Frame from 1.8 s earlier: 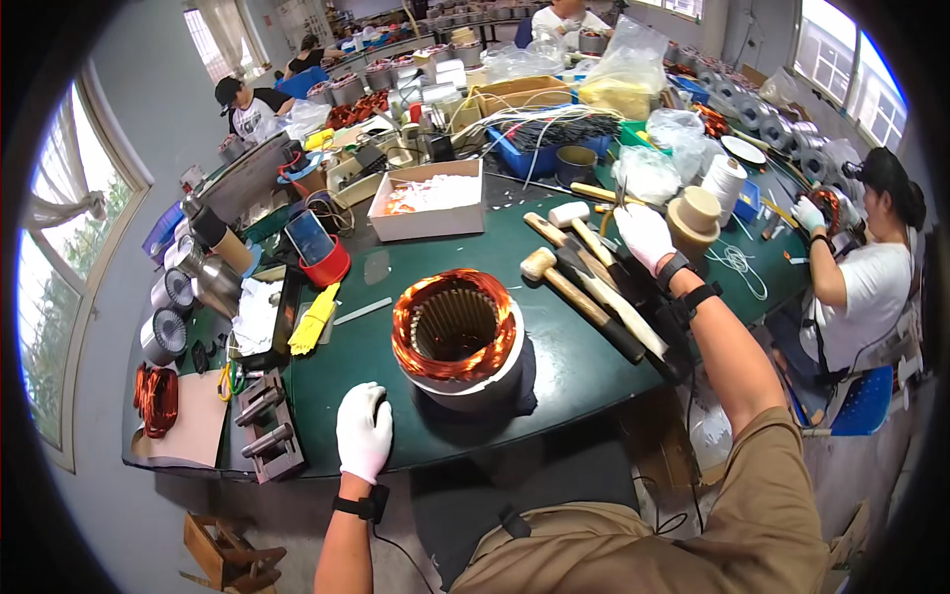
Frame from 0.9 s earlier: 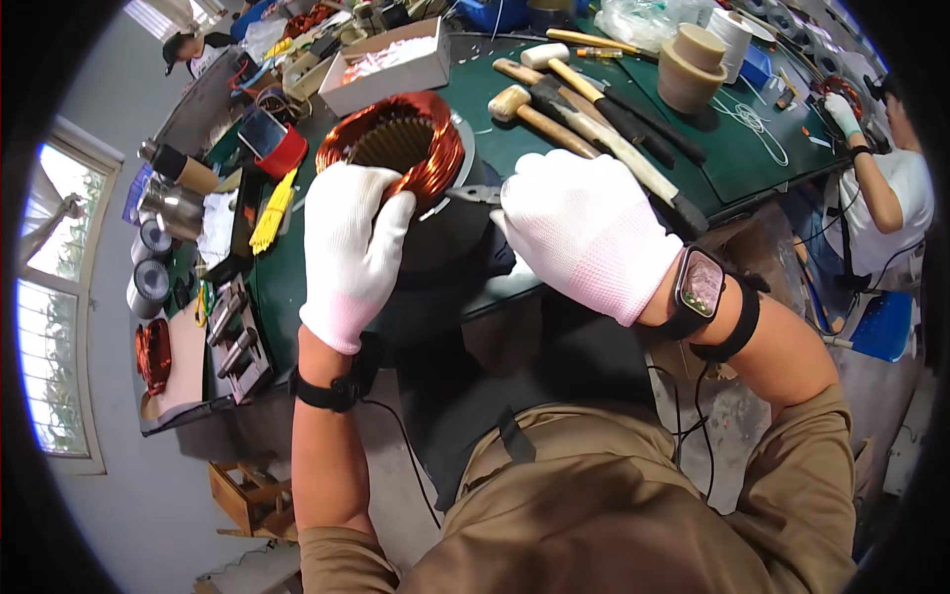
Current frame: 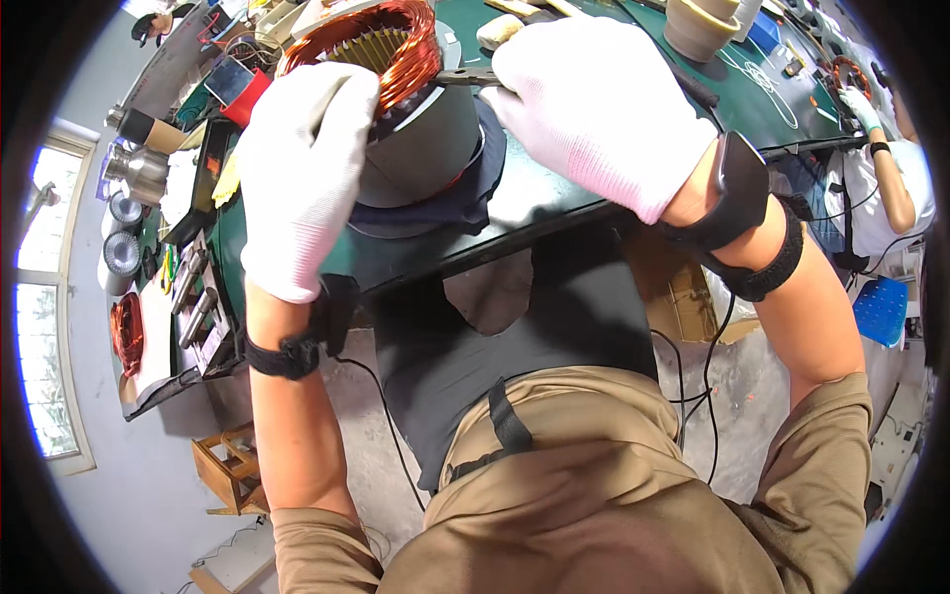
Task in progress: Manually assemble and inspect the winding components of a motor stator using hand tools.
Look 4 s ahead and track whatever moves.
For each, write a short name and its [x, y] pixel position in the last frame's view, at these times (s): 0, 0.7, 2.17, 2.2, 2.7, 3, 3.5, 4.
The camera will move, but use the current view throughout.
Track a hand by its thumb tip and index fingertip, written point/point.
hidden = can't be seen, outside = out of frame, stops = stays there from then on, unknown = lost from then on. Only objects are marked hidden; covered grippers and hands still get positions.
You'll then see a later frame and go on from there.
motor stator with copper windings: [389, 101] [392, 96] [395, 96] [392, 96] [405, 88] [387, 90] [383, 104] [379, 110]
yellow-handled needle-nose pliers: [481, 77] [498, 96] [445, 122] [440, 120] [472, 114] [510, 114] [574, 119] [553, 101]
left hand: [369, 79]/[351, 95] [365, 76]/[362, 79] [352, 94]/[349, 92] [355, 93]/[350, 92] [398, 74]/[390, 74] [366, 65]/[365, 90] [287, 56]/[328, 90] [346, 94]/[341, 112]
right hand: [529, 120]/[554, 101] [504, 118]/[546, 98] [464, 157]/[506, 150] [461, 156]/[501, 150] [487, 141]/[531, 136] [395, 79]/[424, 61] [583, 139]/[621, 134] [554, 123]/[595, 119]

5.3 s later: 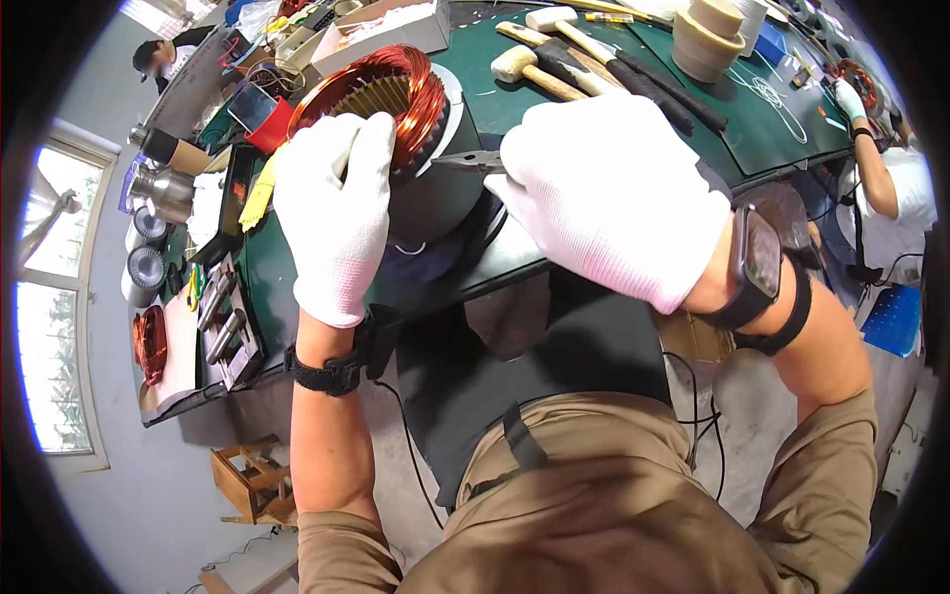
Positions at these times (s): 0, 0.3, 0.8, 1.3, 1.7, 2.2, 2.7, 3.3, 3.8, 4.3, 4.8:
yellow-handled needle-nose pliers: [481, 162] [466, 151] [465, 163] [487, 148] [504, 137] [455, 140] [516, 150] [503, 125] hidden hidden hidden
left hand: [385, 131]/[378, 148] [391, 134]/[390, 128] [371, 139]/[372, 135] [404, 120]/[404, 125] [371, 147]/[369, 143] [394, 149]/[390, 145] [365, 135]/[359, 150] [379, 139]/[377, 136] [357, 127]/[359, 136] [369, 134]/[359, 125] [362, 128]/[355, 147]
right hand: [503, 190]/[542, 179] [500, 185]/[514, 187] [521, 168]/[519, 163] [451, 126]/[451, 107] [519, 161]/[556, 158] [495, 164]/[496, 153] [534, 163]/[562, 143] [521, 141]/[552, 143] [426, 77]/[420, 66] [495, 148]/[488, 140] [457, 103]/[446, 91]

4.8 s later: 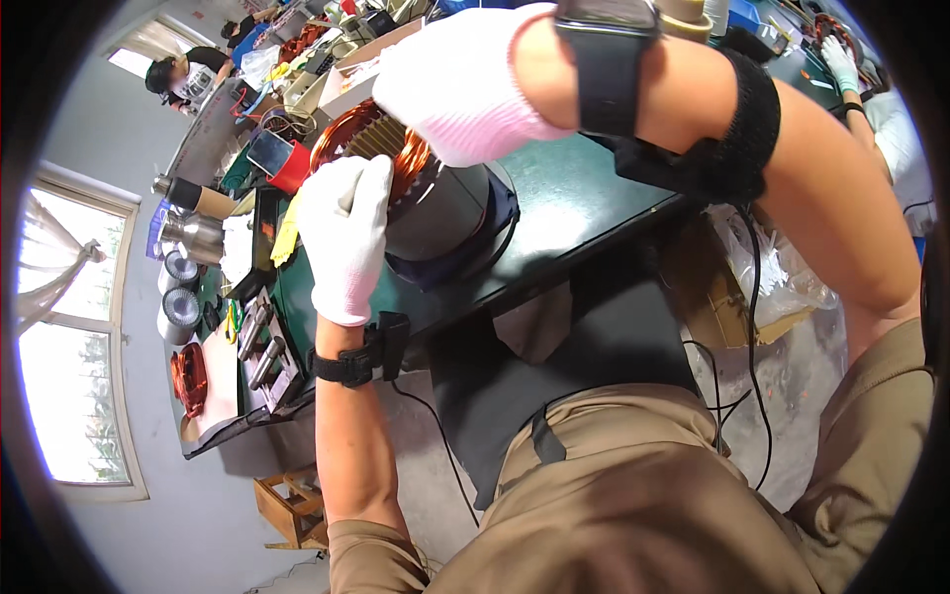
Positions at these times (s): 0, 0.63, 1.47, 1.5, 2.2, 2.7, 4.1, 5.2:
motor stator with copper windings: [404, 178] [421, 172] [400, 159] [398, 159] [390, 161] [400, 165] [393, 160] [392, 167]
wooden paddle with dark patches: [623, 111] [623, 111] [623, 111] [623, 111] [623, 111] [623, 111] [432, 18] [571, 77]
left hand: [376, 159]/[372, 176] [410, 174]/[391, 161] [436, 175]/[415, 175] [441, 172]/[419, 175] [443, 185]/[414, 163] [407, 214]/[364, 158] [427, 207]/[385, 176] [321, 315]/[301, 289]
right hand: [457, 127]/[447, 117] [422, 126]/[420, 114] [564, 172]/[584, 168] [566, 169]/[583, 166] [566, 175]/[578, 166] [571, 175]/[584, 170] [515, 50]/[481, 12] [590, 187]/[579, 172]

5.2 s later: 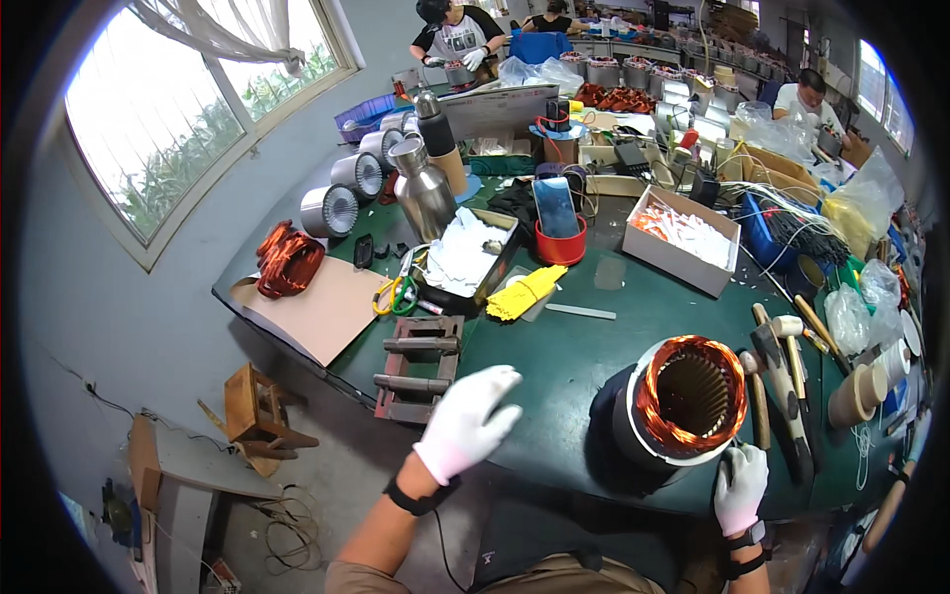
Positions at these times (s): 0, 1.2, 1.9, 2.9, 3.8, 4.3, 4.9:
left hand: [514, 412]/[516, 378] [510, 427]/[514, 414] [507, 433]/[512, 420] [407, 365]/[410, 350] [471, 236]/[481, 241] [430, 241]/[440, 237] [459, 403]/[448, 375]
right hand: [727, 466]/[731, 454] [805, 332]/[805, 334] [798, 338]/[802, 338] [770, 454]/[775, 444] [761, 469]/[769, 453] [763, 471]/[772, 454] [773, 458]/[780, 444]

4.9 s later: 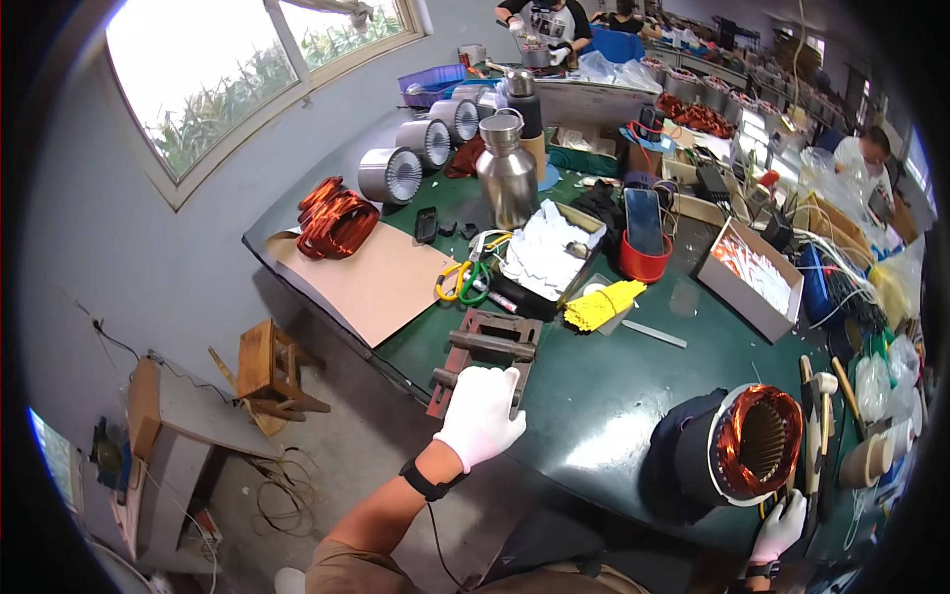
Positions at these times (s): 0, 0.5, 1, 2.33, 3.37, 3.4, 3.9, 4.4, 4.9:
metal fixture with two rollers: [485, 365] [461, 347] [451, 329] [458, 356] stops
left hand: [519, 411]/[512, 381] [460, 388]/[466, 369] [446, 373]/[446, 347] [592, 361]/[591, 325] [572, 367]/[571, 317] [568, 370]/[568, 320] [584, 428]/[580, 424] [574, 436]/[581, 427] [563, 442]/[570, 437]
right hand: [785, 504]/[794, 491] [789, 495]/[798, 486] [796, 504]/[810, 492] [781, 510]/[793, 499] [775, 510]/[784, 501] [775, 509]/[784, 501] [805, 484]/[821, 471] [795, 500]/[801, 493] [775, 512]/[788, 500]

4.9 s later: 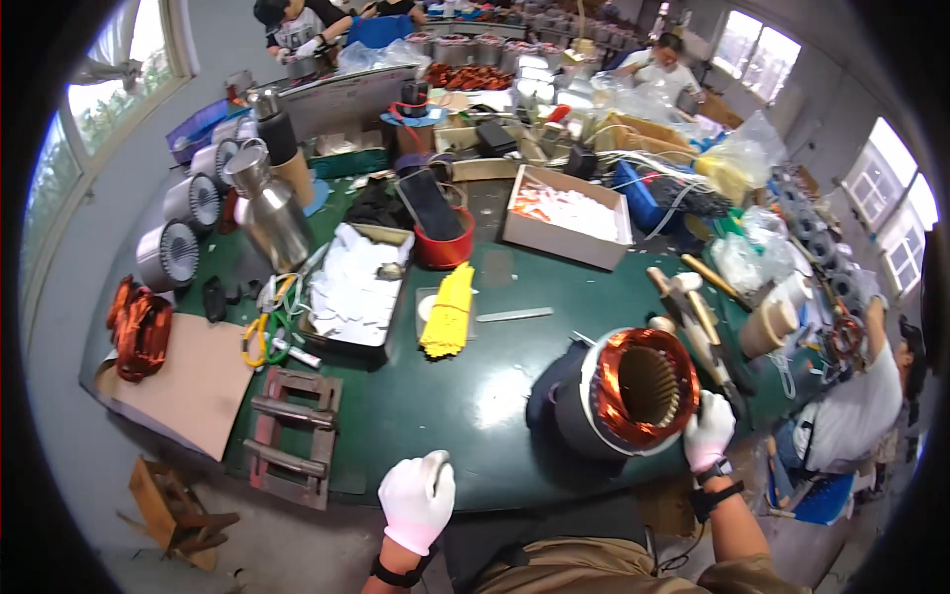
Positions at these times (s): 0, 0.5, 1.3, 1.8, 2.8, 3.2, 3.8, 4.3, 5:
dark tin of white paper pieces: [358, 290] [353, 291] [396, 310] [373, 298] stops
bundle of yellow sleeves: [448, 312] [448, 312] [474, 316] [485, 312] stops
cardboard box of white and orange strips: [568, 217] [568, 217] [568, 217] [568, 217] [568, 217] [568, 217] [568, 217] [568, 217] [558, 236]
long thin pointed metal rod: hidden hidden hidden hidden hidden [653, 396] [643, 372] [638, 383] [636, 388]
left hand: [440, 467]/[444, 460] [394, 379]/[360, 336] [443, 378]/[423, 386] [279, 411]/[272, 407] [358, 468]/[325, 436] [308, 457]/[294, 439] [418, 465]/[415, 445] [526, 310]/[515, 272] [523, 260]/[518, 256]

